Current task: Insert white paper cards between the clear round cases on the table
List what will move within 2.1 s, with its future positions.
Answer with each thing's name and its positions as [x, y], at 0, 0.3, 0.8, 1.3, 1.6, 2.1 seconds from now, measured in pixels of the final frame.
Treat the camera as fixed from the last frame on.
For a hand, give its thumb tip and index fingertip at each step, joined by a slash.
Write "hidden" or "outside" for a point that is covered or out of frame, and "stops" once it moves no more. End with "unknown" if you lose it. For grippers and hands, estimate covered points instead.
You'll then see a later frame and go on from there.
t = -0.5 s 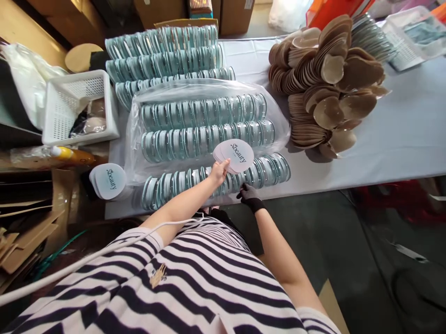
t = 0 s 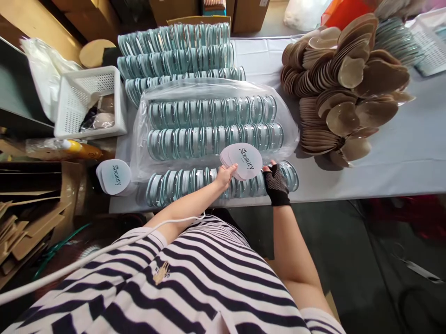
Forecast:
stack of white printed paper cards: [241, 161] [229, 159] [223, 157] [223, 159] [224, 161] [218, 164]
white oval paper card: hidden [239, 161] [234, 187] hidden hidden hidden
left hand: [239, 164]/[237, 159] [230, 165]/[228, 162] [222, 162]/[220, 156] [222, 162]/[219, 155] [224, 164]/[222, 157] [218, 170]/[216, 166]
right hand: [260, 170]/[262, 167] [243, 173]/[244, 169] [233, 201]/[236, 198] [234, 195]/[235, 194] [230, 191]/[227, 191] [233, 173]/[234, 169]

